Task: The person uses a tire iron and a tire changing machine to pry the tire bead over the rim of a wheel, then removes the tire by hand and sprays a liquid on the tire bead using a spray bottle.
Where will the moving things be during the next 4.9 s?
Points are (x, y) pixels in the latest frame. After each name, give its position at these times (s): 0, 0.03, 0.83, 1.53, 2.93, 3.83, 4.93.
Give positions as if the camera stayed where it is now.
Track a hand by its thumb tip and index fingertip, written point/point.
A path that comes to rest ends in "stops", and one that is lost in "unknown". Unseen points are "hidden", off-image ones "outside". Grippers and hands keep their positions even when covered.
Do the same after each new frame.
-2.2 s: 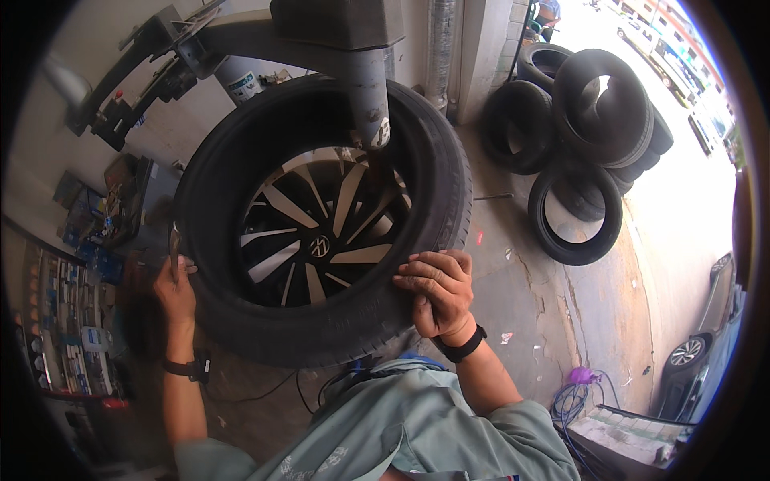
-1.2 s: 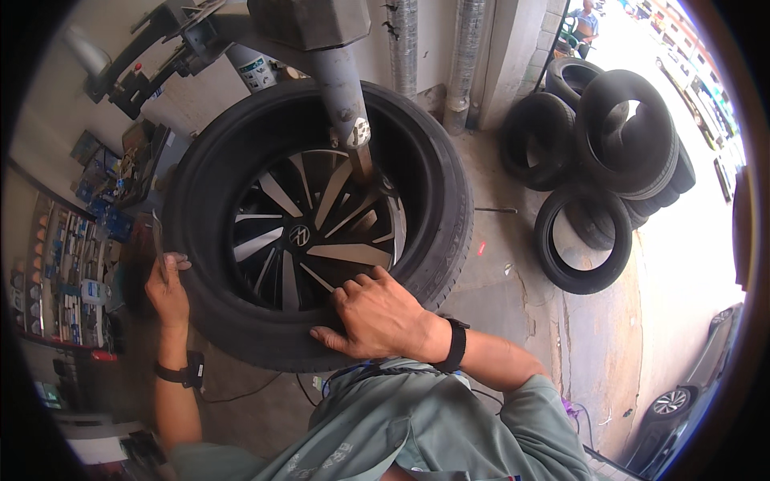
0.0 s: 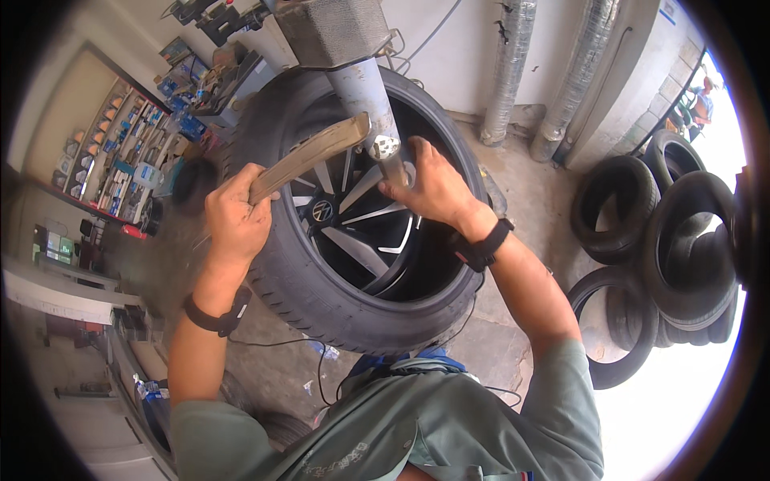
worn black tire: (357, 210) (357, 210) (357, 210) (346, 214) (472, 418) (485, 415) (486, 421)
steel tire iron: (295, 165) (293, 165) (265, 139) (183, 173) (370, 355) (407, 386) (471, 399)
tire changer swing arm with mounting head: (368, 106) (366, 105) (449, 72) (485, 53) hidden hidden hidden
left hand: (257, 188)/(263, 180) (257, 186)/(264, 179) (253, 159)/(262, 173) (206, 192)/(214, 191) (380, 365)/(385, 360) (403, 386)/(413, 378) (464, 421)/(485, 394)
right hand: (387, 186)/(417, 142) (380, 177)/(413, 133) (443, 121)/(467, 104) (302, 242)/(327, 253) (468, 463)/(478, 470) (452, 427)/(473, 448) (444, 424)/(440, 443)

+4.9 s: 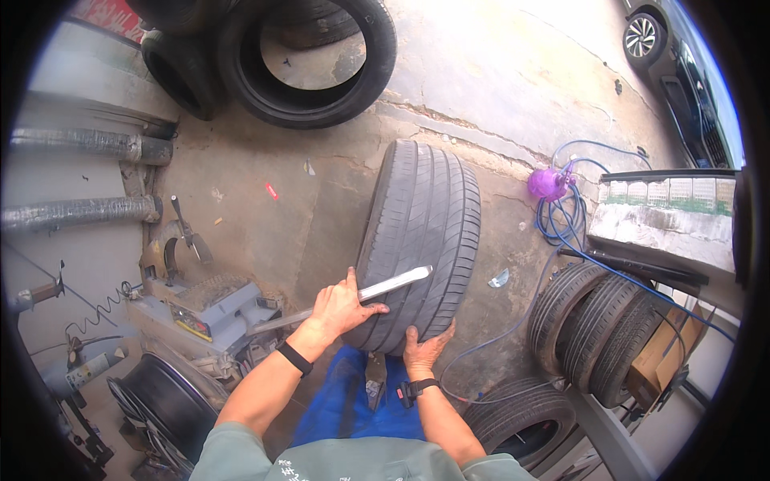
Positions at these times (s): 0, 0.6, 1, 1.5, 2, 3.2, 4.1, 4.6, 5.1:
worn black tire: (415, 247) (456, 104) (479, 55) (476, 9) outside outside outside stops
steel tire iron: (343, 301) (362, 142) (431, 90) (443, 14) outside (430, 6) outside outside outside
left hand: (386, 309)/(347, 268) (384, 160)/(342, 150) (441, 97)/(401, 92) (460, 18)/(423, 33) outside outside/(433, 11) outside/(427, 2) outside outside
right hand: (405, 324)/(455, 315) (487, 113)/(510, 129) (505, 70)/(539, 88) (509, 52)/(530, 54) (513, 2)/(521, 11) outside outside outside outside

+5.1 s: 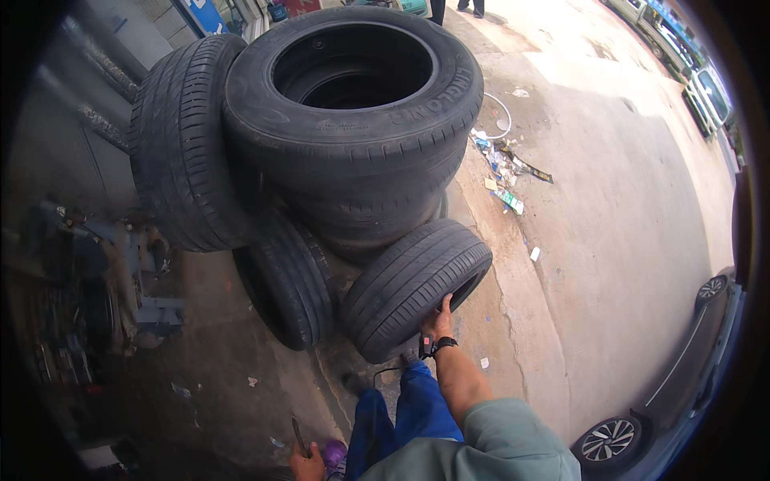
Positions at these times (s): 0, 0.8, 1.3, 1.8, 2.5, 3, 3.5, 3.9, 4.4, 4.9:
worn black tire: (416, 289) (418, 294) (415, 293) (412, 296) (402, 316) (380, 334) (305, 311) stops
steel tire iron: (300, 440) (309, 449) (311, 448) (307, 454) (283, 473) (262, 478) hidden hidden hidden hidden
left hand: (317, 444)/(304, 441) (322, 453)/(321, 463) (321, 450)/(317, 461) (318, 456)/(319, 466) (298, 464)/(298, 469) (276, 470)/(276, 473) (268, 473)/(267, 477) outside (299, 469)/(301, 472) (250, 475)/(255, 477)
right hand: (451, 293)/(419, 295) (446, 291)/(422, 294) (440, 293)/(417, 296) (439, 298)/(421, 306) (448, 312)/(440, 313) (402, 315)/(395, 317) (286, 301)/(283, 297) (211, 293)/(213, 294) (173, 290)/(172, 295) (104, 299)/(110, 301)

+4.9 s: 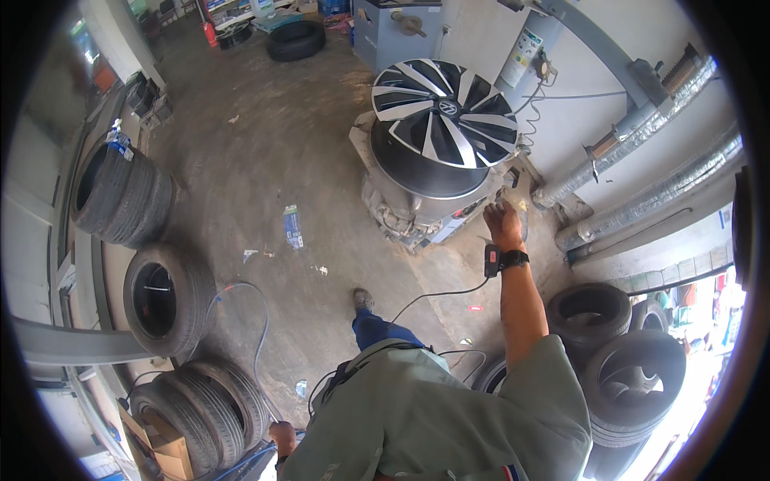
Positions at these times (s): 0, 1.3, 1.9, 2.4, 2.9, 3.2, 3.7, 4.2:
steel tire iron: hidden hidden hidden hidden (284, 226) (259, 270) (278, 360) hidden
left hand: (285, 420)/(285, 423) (276, 290)/(271, 287) (302, 287)/(300, 295) (305, 269)/(301, 270) (287, 251)/(279, 250) (261, 285)/(256, 296) (292, 375)/(291, 380) (235, 334)/(236, 339)
right hand: (508, 201)/(497, 202) (514, 161)/(504, 163) (505, 213)/(499, 214) (482, 245)/(478, 246) (488, 261)/(482, 262) (490, 260)/(483, 259) (480, 205)/(473, 203) (335, 160)/(336, 165)

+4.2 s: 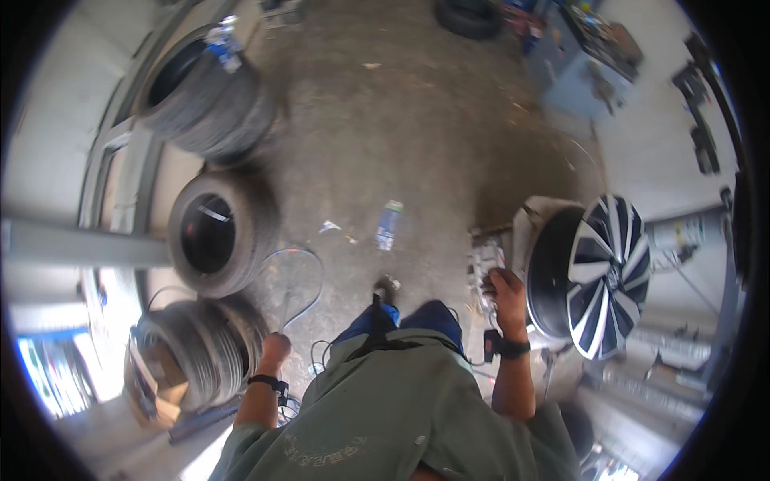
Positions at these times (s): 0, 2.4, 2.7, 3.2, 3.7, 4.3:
steel tire iron: hidden (468, 65) (512, 74) (567, 124) (457, 151) (409, 265)
left hand: (287, 340)/(285, 342) (462, 69)/(458, 67) (502, 65)/(499, 63) (563, 129)/(564, 131) (493, 157)/(497, 179) (448, 276)/(432, 258)
right hand: (498, 276)/(493, 273) (567, 249)/(564, 243) (538, 262)/(535, 264) (564, 117)/(576, 133) (409, 121)/(396, 118) (368, 196)/(361, 188)

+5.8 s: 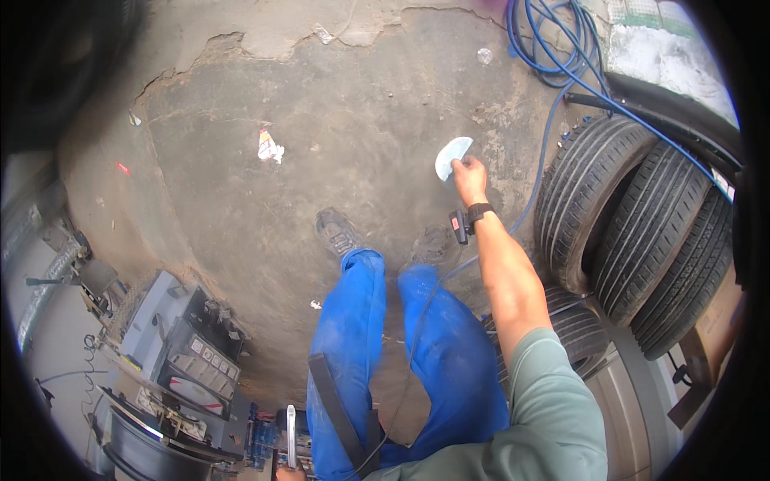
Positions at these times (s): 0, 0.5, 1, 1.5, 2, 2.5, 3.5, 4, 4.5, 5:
steel tire iron: (291, 440) (340, 474) (372, 444) (356, 453) (325, 472) (373, 443) (320, 449) (290, 450) (291, 447) (298, 441)
folded pale blue sanding disc: (452, 156) outside (132, 467) (123, 471) (106, 438) (116, 450) outside outside outside outside
left hand: (300, 465)/(299, 472) outside (394, 456)/(410, 453) (373, 467)/(397, 469) outside (383, 452)/(403, 453) (332, 457)/(336, 454) (300, 458)/(305, 459) (300, 454)/(307, 456) (310, 451)/(313, 450)
right hand: (453, 160)/(458, 161) (170, 476)/(141, 435) (128, 458)/(128, 450) (120, 455)/(118, 459) (100, 427)/(108, 437) (112, 436)/(108, 440) outside outside outside outside

